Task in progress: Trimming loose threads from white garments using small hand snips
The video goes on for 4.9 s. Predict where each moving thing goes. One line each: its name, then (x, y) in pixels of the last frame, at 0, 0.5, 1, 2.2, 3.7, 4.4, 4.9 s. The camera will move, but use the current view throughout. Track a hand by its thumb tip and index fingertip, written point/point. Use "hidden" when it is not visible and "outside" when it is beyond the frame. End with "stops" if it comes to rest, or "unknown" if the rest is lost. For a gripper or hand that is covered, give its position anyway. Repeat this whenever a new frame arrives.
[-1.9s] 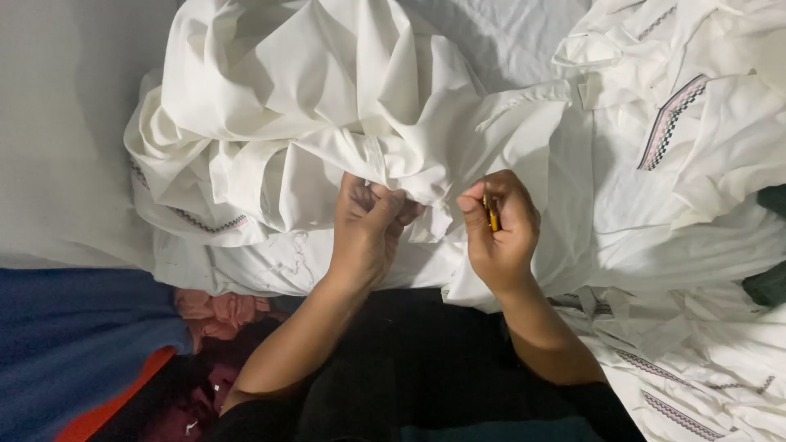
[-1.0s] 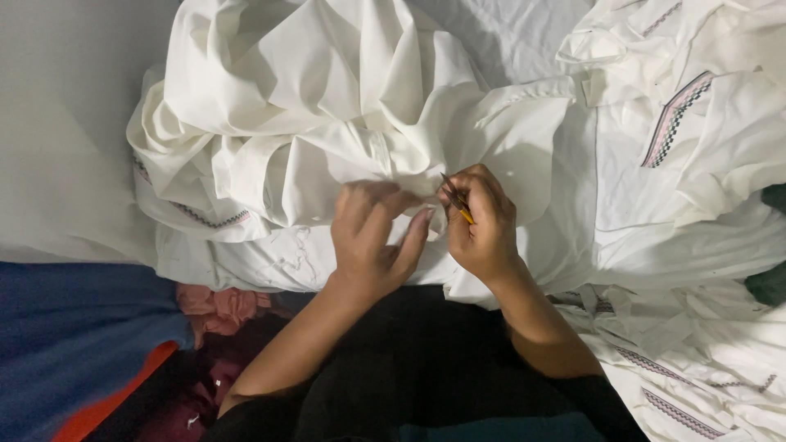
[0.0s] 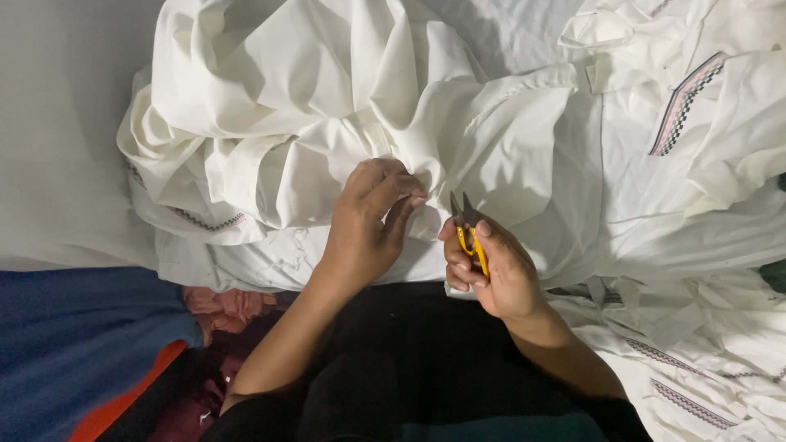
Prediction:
yellow-handled thread snips: (469, 232) (451, 241) (451, 240) (446, 246) (418, 236) (532, 140) (646, 2)
white garment: (356, 104) (360, 105) (362, 104) (357, 107) (359, 107) (356, 106) (387, 96)
left hand: (418, 191)/(423, 196) (421, 199)/(424, 205) (418, 196)/(421, 204) (403, 198)/(408, 207) (376, 204)/(383, 212) (314, 142)/(318, 128) (353, 169)/(348, 106)
right hand: (483, 228)/(443, 233) (462, 229)/(427, 240) (461, 227)/(425, 242) (455, 235)/(427, 252) (424, 229)/(404, 246) (506, 145)/(512, 137) (599, 15)/(610, 19)

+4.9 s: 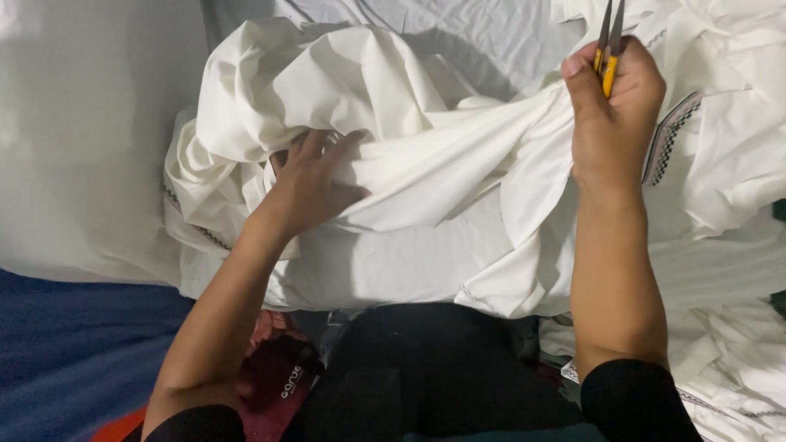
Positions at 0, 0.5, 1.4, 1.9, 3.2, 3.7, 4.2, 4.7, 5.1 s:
yellow-handled thread snips: (609, 52) (557, 129) (494, 221) (451, 210) (421, 223) (422, 254) (405, 262) (404, 255) (422, 249)
white garment: (393, 129) (428, 28) (415, 140) (415, 137) (405, 145) (402, 145) (396, 146) stops
left hand: (362, 193)/(360, 138) (187, 81)/(160, 82) (327, 222)/(334, 208) (363, 205)/(366, 204) (378, 227)/(382, 225) (371, 233)/(373, 229) (372, 234)/(371, 233) (368, 235)/(367, 235) (360, 244)/(362, 244)

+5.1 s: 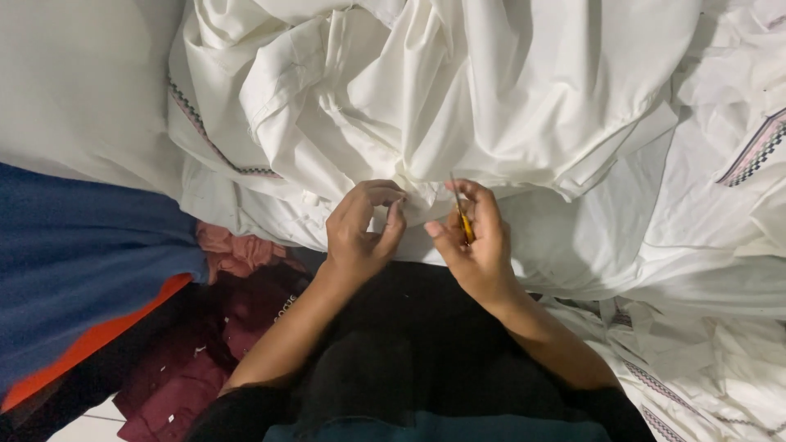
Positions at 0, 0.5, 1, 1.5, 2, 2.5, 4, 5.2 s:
yellow-handled thread snips: (463, 215) (477, 166) (487, 186) (577, 151) (539, 187) (528, 204) (432, 219) (443, 216)
white garment: (464, 92) (461, 98) (460, 91) (474, 51) (461, 88) stops
left hand: (397, 198)/(399, 199) (385, 256)/(386, 259) (392, 157)/(401, 140) (369, 114)/(370, 131) (373, 194)/(363, 173) (392, 170)/(370, 164) (420, 192)/(404, 168) (411, 191)/(395, 163)
right hand: (430, 219)/(445, 189) (456, 175)/(456, 175) (470, 190)/(469, 190) (542, 141)/(532, 133) (494, 184)/(499, 171) (494, 191)/(503, 180) (418, 202)/(423, 200) (436, 224)/(435, 215)

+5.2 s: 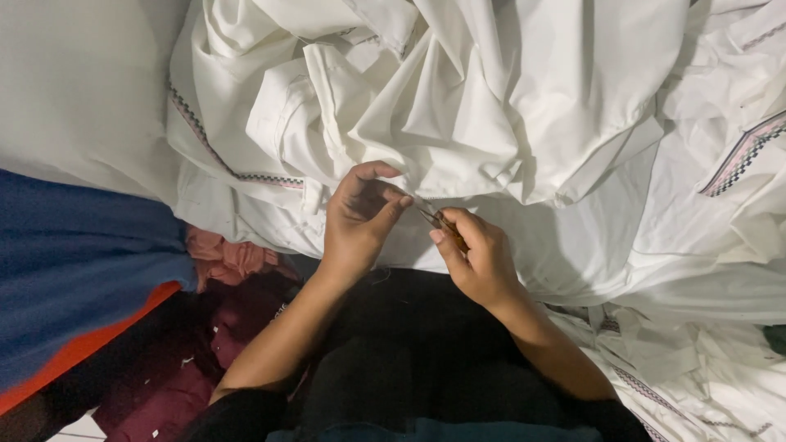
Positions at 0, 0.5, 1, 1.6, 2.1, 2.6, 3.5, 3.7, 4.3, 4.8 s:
yellow-handled thread snips: (443, 225) (439, 218) (436, 213) (448, 233) (490, 194) (536, 182) (663, 155) (524, 205) (522, 222) (540, 211)
white garment: (461, 96) (461, 97) (459, 96) (460, 97) (460, 79) (470, 60) (524, 7) (482, 70) (480, 102) (483, 101)
left hand: (412, 200)/(397, 172) (410, 200)/(398, 174) (409, 201)/(396, 173) (406, 223)/(398, 171) (409, 226)/(400, 222) (365, 125)/(372, 47) (352, 36)/(382, 13) (363, 180)/(367, 155) (358, 191)/(322, 164) (386, 207)/(336, 148)
right hand: (437, 232)/(436, 223) (424, 216)/(424, 208) (423, 213)/(426, 204) (432, 236)/(436, 226) (479, 185)/(478, 183) (520, 175)/(510, 187) (658, 108)/(636, 97) (514, 194)/(512, 193) (511, 210)/(497, 204) (517, 200)/(507, 195)

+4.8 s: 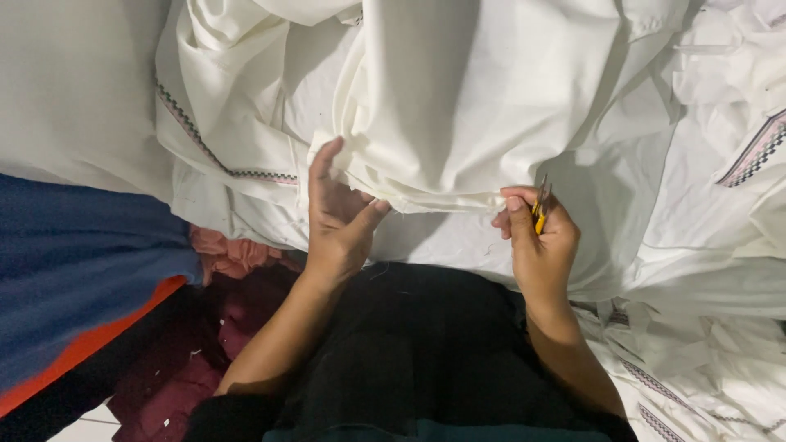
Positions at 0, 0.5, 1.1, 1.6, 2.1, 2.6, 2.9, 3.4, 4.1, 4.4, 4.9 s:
yellow-handled thread snips: (540, 207) (459, 239) (456, 237) (471, 236) (438, 252) (430, 246) (441, 245) (464, 250) (445, 251) stops
white garment: (479, 92) (494, 84) (486, 97) (476, 105) (471, 107) (472, 109) (471, 110) (468, 113) stops
left hand: (380, 204)/(327, 144) (412, 208)/(393, 164) (427, 222)/(432, 206) (409, 212)/(410, 211) (398, 215)/(402, 214) (398, 217)/(401, 217) (390, 215)/(391, 216) (420, 212)/(419, 212) (409, 214)/(414, 217) (406, 214)/(410, 218) (398, 216)/(402, 222)
right hand: (516, 196)/(506, 191) (438, 211)/(437, 210) (435, 215)/(437, 215) (482, 229)/(446, 227) (446, 237)/(424, 258) (437, 233)/(419, 255) (451, 237)/(430, 256) (474, 243)/(452, 257) (452, 236)/(432, 260) stops

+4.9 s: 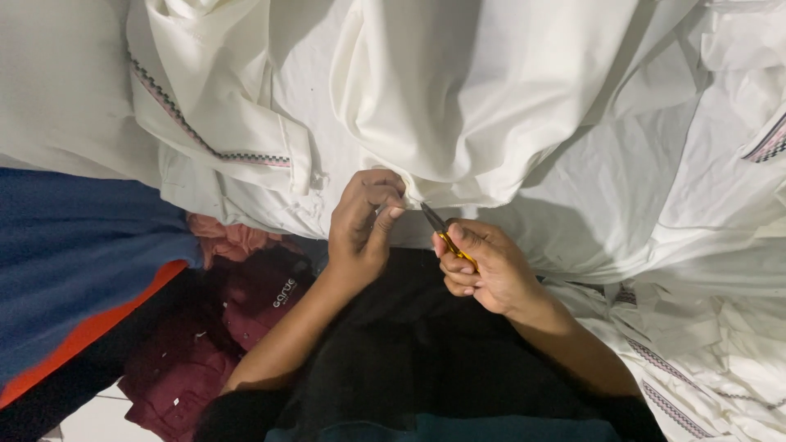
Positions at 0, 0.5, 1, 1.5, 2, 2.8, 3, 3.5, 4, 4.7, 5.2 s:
yellow-handled thread snips: (448, 238) (437, 243) (430, 239) (427, 237) (430, 247) (425, 232) (430, 235) (458, 223) (474, 183) (499, 179) (506, 192)
left hand: (397, 201)/(402, 207) (394, 207)/(397, 210) (398, 210)/(400, 215) (400, 211)/(401, 217) (394, 209)/(398, 215) (395, 210)/(399, 216) (389, 211)/(393, 217) (406, 218)/(402, 201) (402, 191)/(408, 164) (410, 186)/(411, 186) (438, 194)/(435, 198)
right hand: (454, 223)/(436, 250) (443, 225)/(426, 253) (436, 225)/(421, 250) (435, 228)/(423, 249) (436, 235)/(423, 256) (433, 226)/(421, 246) (439, 227)/(425, 246) (424, 220)/(438, 193) (449, 186)/(447, 190) (474, 178)/(470, 186) (476, 193)/(470, 196)

